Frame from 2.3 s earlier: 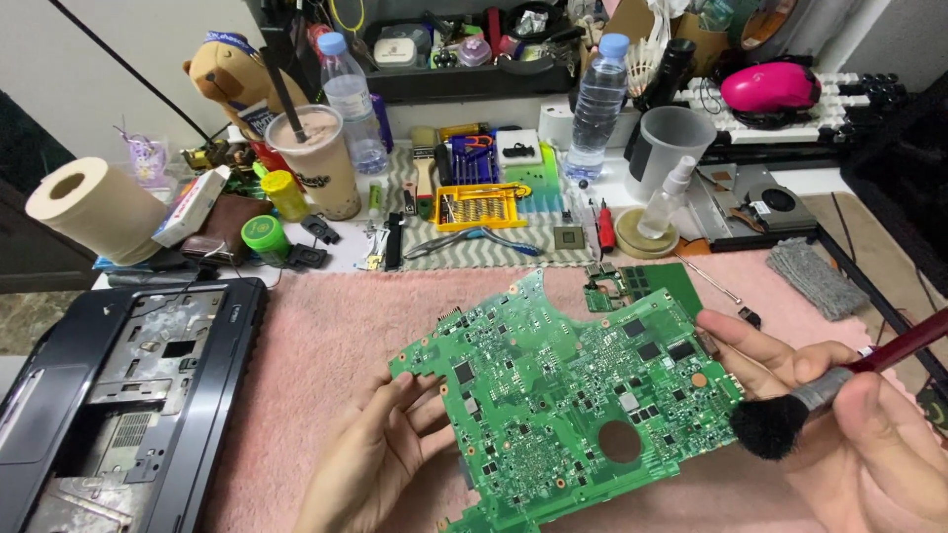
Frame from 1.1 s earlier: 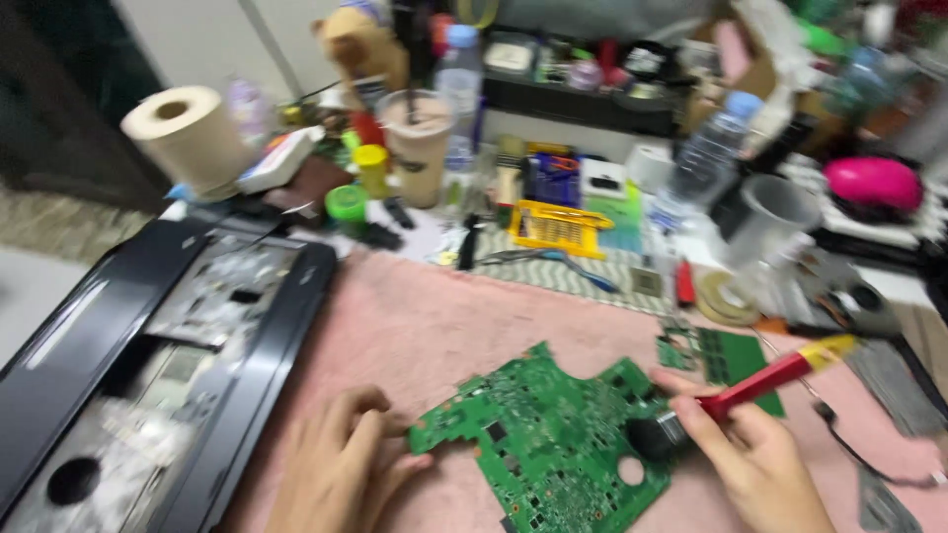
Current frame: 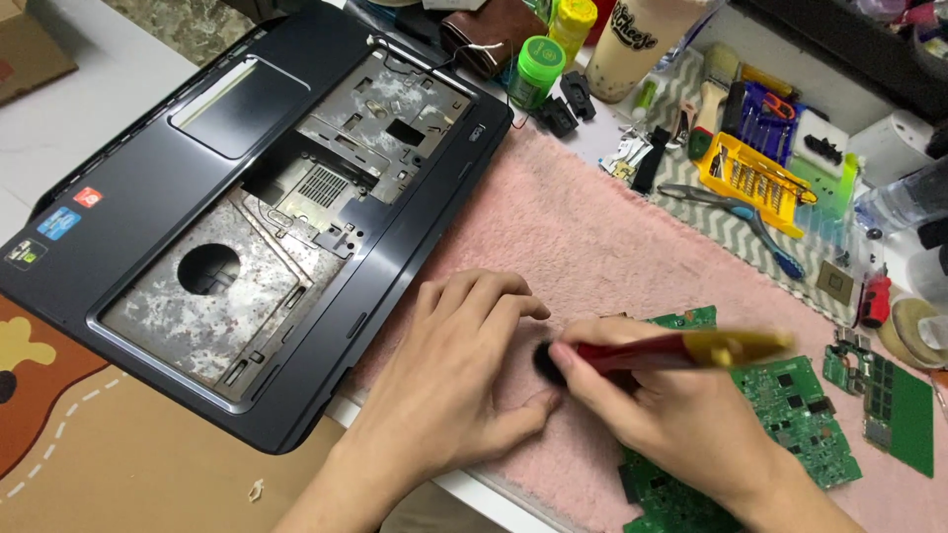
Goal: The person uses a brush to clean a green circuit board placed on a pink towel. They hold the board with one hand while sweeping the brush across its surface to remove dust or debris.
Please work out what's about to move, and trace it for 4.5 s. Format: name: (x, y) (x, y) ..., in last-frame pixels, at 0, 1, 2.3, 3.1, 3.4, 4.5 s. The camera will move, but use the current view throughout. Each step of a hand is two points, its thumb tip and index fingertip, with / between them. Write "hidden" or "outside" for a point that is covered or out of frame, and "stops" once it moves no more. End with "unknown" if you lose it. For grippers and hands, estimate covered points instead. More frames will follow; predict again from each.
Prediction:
large green motherboard: (733, 429) (698, 469) (694, 436) (700, 429) stops
red and gold handled brush: (659, 352) (685, 328) (754, 299) (759, 295) stops
left hand: (554, 401)/(542, 324) (564, 386)/(532, 350) (563, 378)/(546, 345) stops
right hand: (560, 367)/(553, 348) (585, 363)/(574, 345) (647, 332)/(638, 322) (661, 322)/(652, 318) (667, 320)/(661, 331) (685, 322)/(669, 323)

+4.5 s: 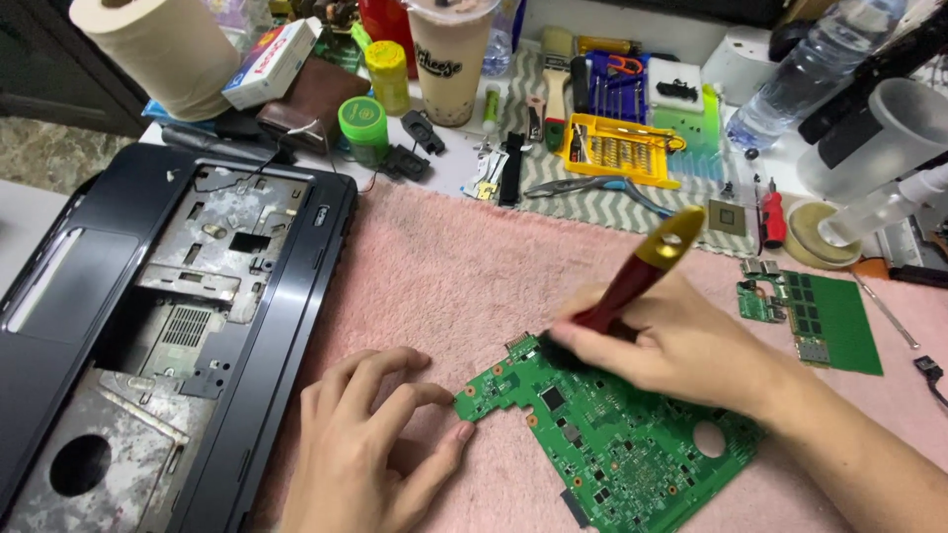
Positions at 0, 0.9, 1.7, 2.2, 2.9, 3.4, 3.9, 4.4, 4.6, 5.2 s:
large green motherboard: (615, 432) (619, 425) (620, 424) (624, 424) (610, 439) (611, 435) (619, 428) (626, 418) (626, 421) (628, 399)
red and gold handled brush: (625, 289) (665, 263) (677, 270) (623, 353) (627, 339) (649, 321) (683, 301) (664, 288) (678, 288) (708, 281)
left hand: (468, 432)/(449, 405) (469, 434)/(448, 406) (471, 433)/(449, 405) (467, 436)/(448, 406) (470, 434)/(446, 408) (472, 436)/(448, 409) (472, 436)/(453, 407) (552, 487)/(509, 340) (542, 460)/(529, 335) (529, 388)/(534, 313)
right hand: (558, 339)/(555, 339) (601, 325)/(594, 324) (601, 309)/(596, 311) (542, 395)/(536, 397) (556, 368)/(554, 354) (580, 362)/(580, 367) (602, 357)/(597, 365) (611, 353)/(608, 370) (616, 332)/(594, 330) (637, 348)/(621, 358)

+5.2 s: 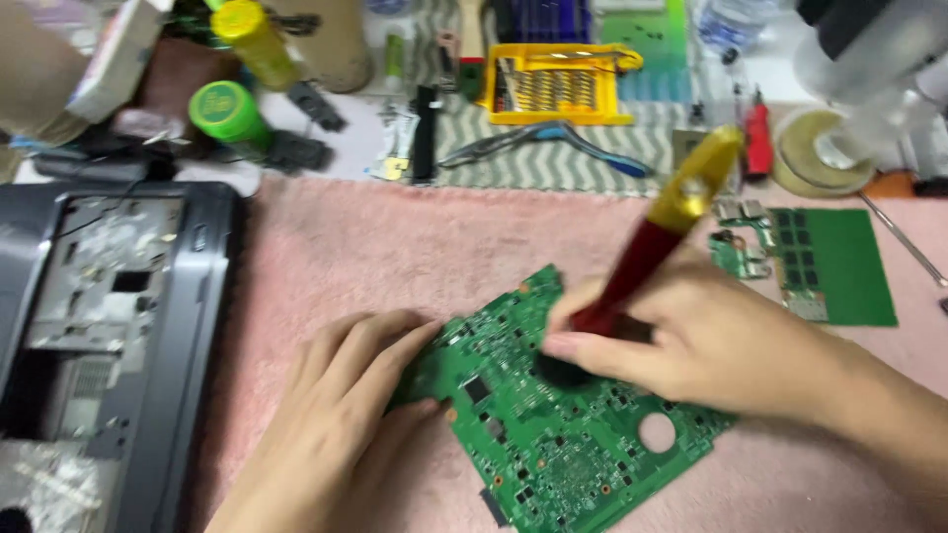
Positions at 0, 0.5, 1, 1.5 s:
large green motherboard: (555, 412) (540, 397) (508, 414) (519, 409)
red and gold handled brush: (644, 259) (514, 366) (532, 360) (596, 345)
left hand: (443, 409)/(440, 324) (416, 374)/(404, 321) stops
right hand: (558, 354)/(550, 361) (446, 423)/(455, 406) (449, 414)/(458, 396) (480, 382)/(461, 362)

